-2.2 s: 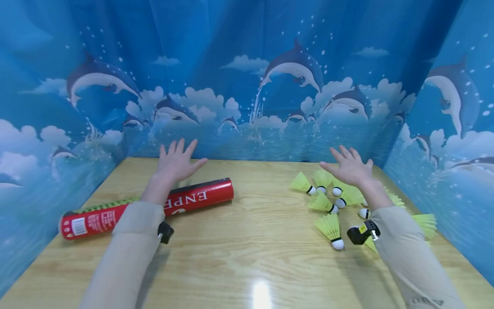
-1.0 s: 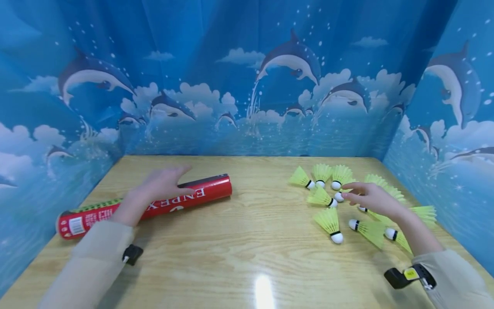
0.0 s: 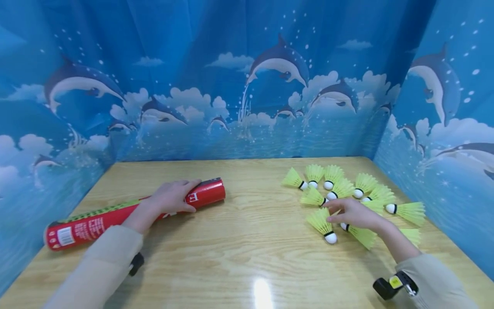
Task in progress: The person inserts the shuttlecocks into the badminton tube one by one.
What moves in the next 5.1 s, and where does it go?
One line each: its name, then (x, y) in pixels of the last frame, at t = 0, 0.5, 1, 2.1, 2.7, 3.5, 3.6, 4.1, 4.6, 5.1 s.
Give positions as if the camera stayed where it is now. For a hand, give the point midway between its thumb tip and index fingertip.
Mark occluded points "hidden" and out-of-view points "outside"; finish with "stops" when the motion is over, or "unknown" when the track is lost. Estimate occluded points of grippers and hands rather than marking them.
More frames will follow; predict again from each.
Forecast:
red badminton tube: (137, 213) (137, 213) (137, 214) (152, 206) (162, 204) (163, 203) stops
yellow shuttlecock: (323, 225) (324, 226) (325, 220) (299, 200) (281, 179) (256, 176) (256, 176) (251, 181) stops
left hand: (197, 196) (200, 195) (202, 196) (211, 189) (218, 191) stops
right hand: (324, 213) (328, 216) (330, 212) (308, 194) (290, 178) (267, 176) (265, 176) (259, 183) (253, 187) (250, 190)

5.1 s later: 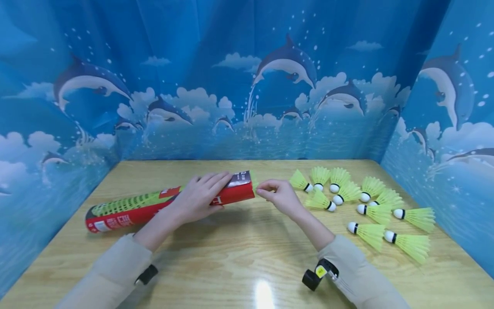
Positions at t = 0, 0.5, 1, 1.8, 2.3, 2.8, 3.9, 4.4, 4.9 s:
right hand: (255, 191) (253, 191) (252, 190) (260, 189) (283, 184) (319, 184) (385, 219) (378, 223) (377, 215)

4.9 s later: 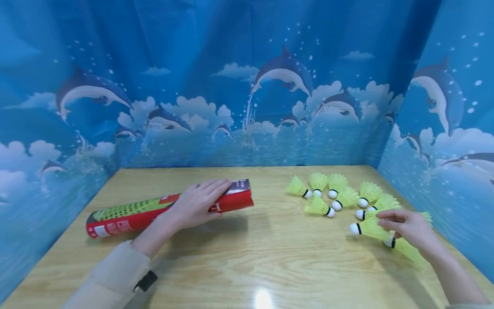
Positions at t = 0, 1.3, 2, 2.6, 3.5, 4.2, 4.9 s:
yellow shuttlecock: (371, 228) (309, 198) (287, 194) (266, 192) (256, 193) (254, 190) hidden
right hand: (376, 219) (318, 190) (294, 186) (271, 186) (254, 190) (254, 189) (251, 194)

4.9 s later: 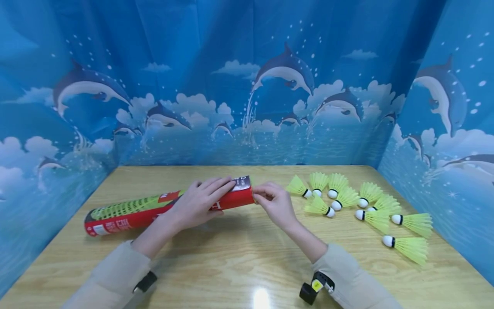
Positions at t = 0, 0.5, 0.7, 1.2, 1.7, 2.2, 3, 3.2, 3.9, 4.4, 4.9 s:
right hand: (251, 193) (251, 194) (250, 195) (252, 194) (267, 194) (298, 196) (358, 197) (367, 198) (387, 208) (386, 212) (384, 206)

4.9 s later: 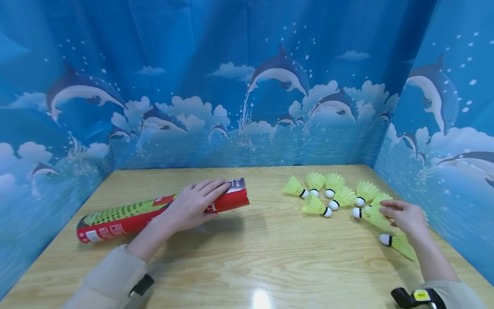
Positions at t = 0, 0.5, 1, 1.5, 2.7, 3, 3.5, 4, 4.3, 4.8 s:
yellow shuttlecock: (373, 215) (354, 203) (331, 199) (304, 195) (258, 192) (256, 192) (255, 193) (253, 190) (252, 191) hidden
right hand: (380, 205) (362, 194) (343, 189) (313, 186) (261, 184) (256, 184) (255, 187) (253, 188) (250, 190) (249, 191)

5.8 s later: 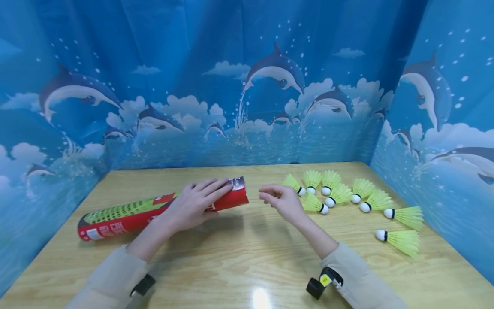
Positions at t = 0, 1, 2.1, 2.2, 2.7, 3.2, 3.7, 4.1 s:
yellow shuttlecock: (339, 195) (339, 195) (339, 195) (339, 195) (341, 197) (344, 191) (328, 182) (316, 180)
right hand: (259, 193) (329, 185) (348, 188) (348, 189) (350, 192) (351, 188) (341, 181) (328, 179)

